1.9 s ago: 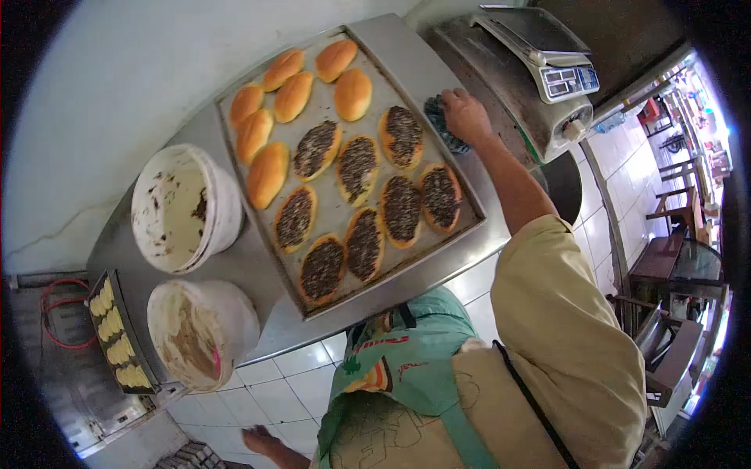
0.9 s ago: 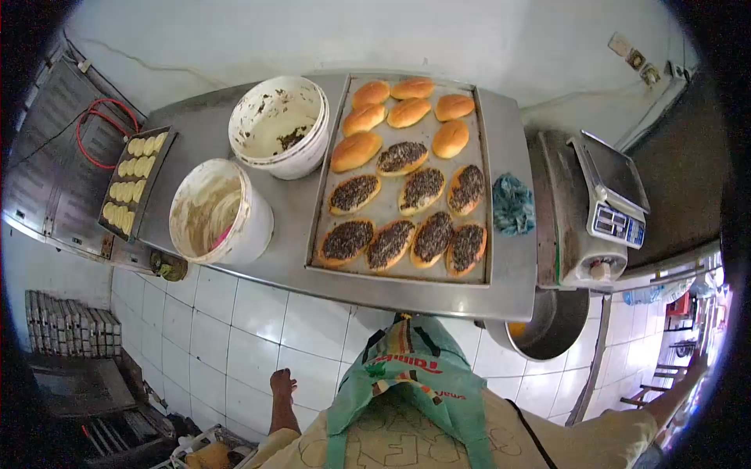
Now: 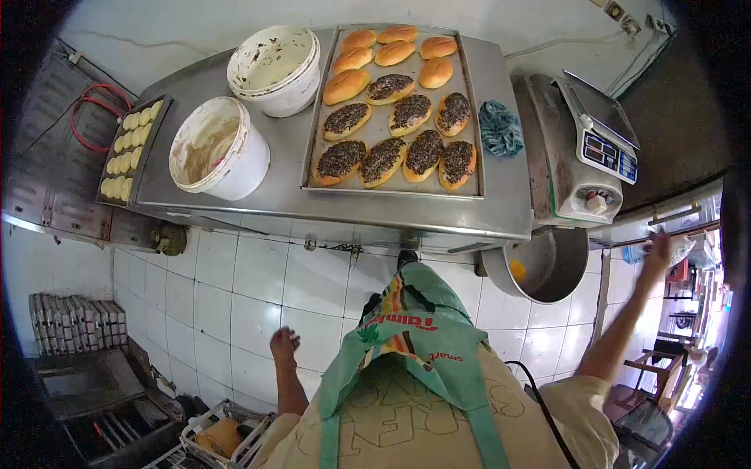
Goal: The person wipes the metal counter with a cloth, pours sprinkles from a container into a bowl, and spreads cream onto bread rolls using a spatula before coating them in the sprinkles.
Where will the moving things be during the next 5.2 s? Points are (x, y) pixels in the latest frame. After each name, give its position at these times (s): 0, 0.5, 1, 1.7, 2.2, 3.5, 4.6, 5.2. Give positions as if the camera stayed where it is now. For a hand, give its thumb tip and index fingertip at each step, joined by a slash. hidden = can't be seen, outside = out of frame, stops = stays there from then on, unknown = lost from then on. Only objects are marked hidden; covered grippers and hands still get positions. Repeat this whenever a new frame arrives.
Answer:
left hand: (284, 328)/(288, 328) (260, 250)/(261, 251) (267, 185)/(262, 183) (274, 258)/(275, 259) (321, 323)/(324, 324) (312, 312)/(312, 314) (314, 305)/(315, 306) (317, 301)/(319, 303)
right hand: (656, 238)/(659, 228) (503, 120)/(505, 102) (496, 116)/(505, 115) (498, 115)/(505, 113) (498, 116)/(505, 112) (498, 114)/(499, 108) stops

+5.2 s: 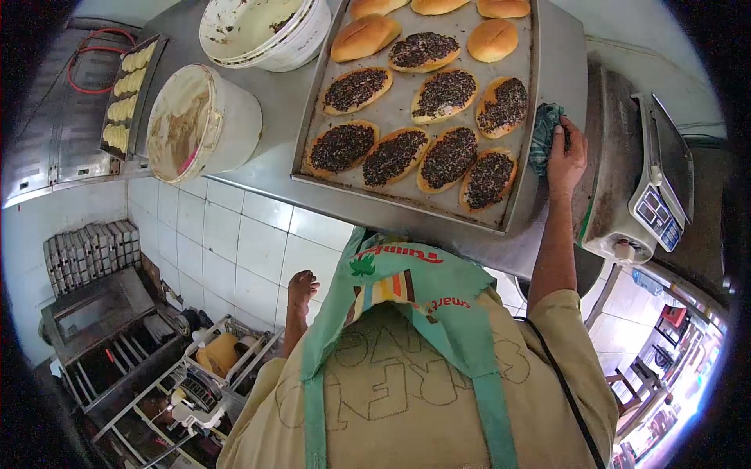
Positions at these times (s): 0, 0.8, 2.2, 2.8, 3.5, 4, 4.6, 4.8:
left hand: (310, 272)/(311, 273) (310, 271)/(312, 270) (323, 295)/(326, 300) (346, 326)/(349, 328) (393, 353)/(396, 350) (426, 355)/(426, 353) (435, 356)/(437, 354) (433, 354)/(434, 351)
right hand: (561, 128)/(563, 120) (562, 129)/(566, 120) (557, 219)/(576, 209) (584, 316)/(600, 314) (647, 364)/(639, 372) (658, 336)/(653, 349) (662, 339)/(656, 357) (661, 348)/(651, 367)

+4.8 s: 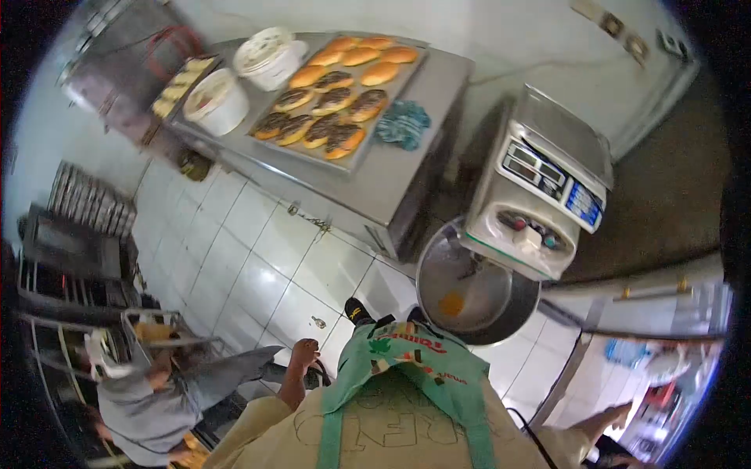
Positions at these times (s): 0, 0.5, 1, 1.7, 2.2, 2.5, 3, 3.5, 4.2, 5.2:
small clear sprinkles bottle: hidden hidden hidden (560, 342) (217, 245) (198, 218) (183, 145) (177, 107) (178, 93) (251, 56)
black bottle cap: hidden hidden hidden (574, 330) (228, 233) (198, 202) (184, 138) (178, 90) (181, 78) (276, 38)
left hand: (313, 341)/(317, 341) (313, 341)/(316, 341) (312, 345)/(312, 347) (309, 284)/(305, 274) (234, 263)/(226, 224) (214, 229)/(202, 205) (199, 163)/(197, 143) (186, 116)/(188, 101) (181, 110)/(194, 94) (246, 53)/(249, 50)
right hand: (633, 387)/(622, 416) (624, 415)/(607, 438) (603, 416)/(594, 433) (539, 343)/(538, 347) (208, 245)/(222, 221) (193, 209)/(202, 195) (180, 136)/(175, 127) (179, 95)/(178, 87) (180, 85)/(176, 78) (273, 46)/(275, 37)

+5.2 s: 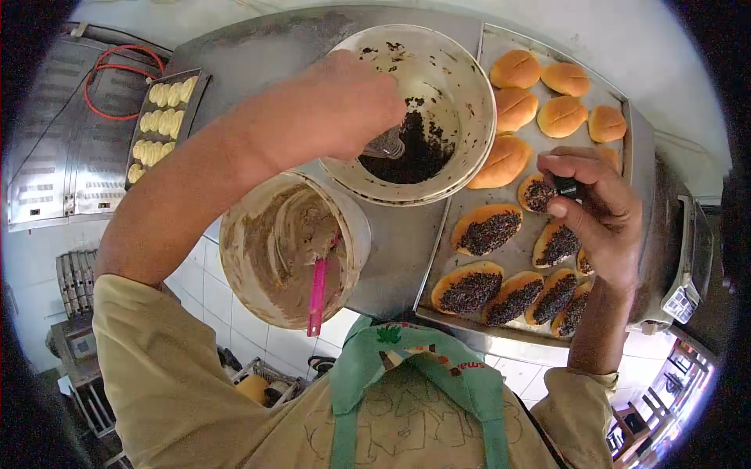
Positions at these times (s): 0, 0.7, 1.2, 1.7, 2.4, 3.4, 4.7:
small clear sprinkles bottle: (381, 141) (349, 132) (342, 144) (339, 131) (329, 132) (368, 133) (372, 118)
black bottle cap: (567, 188) (553, 194) (551, 205) (553, 210) (555, 212) (553, 227) (549, 229)
left hand: (351, 126)/(361, 116) (322, 114)/(316, 106) (325, 116)/(321, 106) (309, 102)/(303, 94) (304, 94)/(293, 87) (317, 136)/(357, 109) (330, 147)/(356, 105)
right hand: (552, 209)/(553, 166) (536, 218)/(540, 174) (536, 230)/(540, 184) (540, 231)/(546, 190) (538, 234)/(545, 193) (536, 249)/(546, 209) (532, 255)/(542, 214)

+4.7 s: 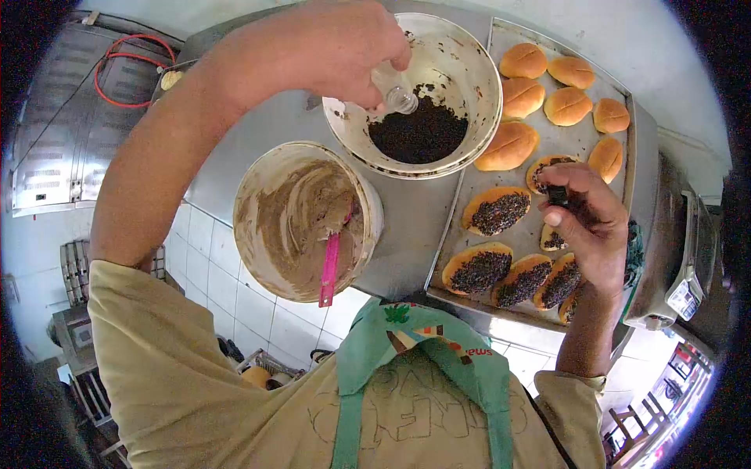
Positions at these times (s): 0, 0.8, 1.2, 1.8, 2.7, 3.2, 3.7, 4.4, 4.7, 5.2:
small clear sprinkles bottle: (392, 90) (387, 106) (386, 119) (400, 74) (420, 463) outside outside outside outside outside
black bottle cap: (557, 195) (555, 213) (559, 227) (578, 264) outside outside outside outside outside outside
left hand: (353, 115)/(377, 79) (373, 114)/(383, 80) (381, 113)/(388, 71) (389, 111)/(392, 51) (413, 467)/(425, 459) outside/(504, 467) outside outside outside outside
right hand: (543, 220)/(551, 181) (546, 231)/(552, 192) (551, 246)/(557, 213) (568, 281)/(580, 250) outside outside outside (483, 439)/(477, 438) (509, 441)/(506, 436) (552, 432)/(550, 428)

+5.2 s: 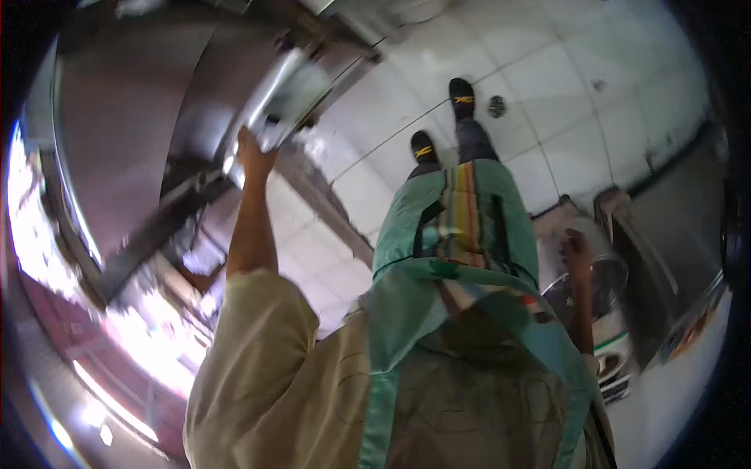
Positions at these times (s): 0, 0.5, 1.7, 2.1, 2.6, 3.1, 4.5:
left hand: (275, 146)/(243, 122) (410, 101)/(400, 85) unknown
right hand: (566, 239)/(566, 231) (531, 267)/(533, 265) unknown

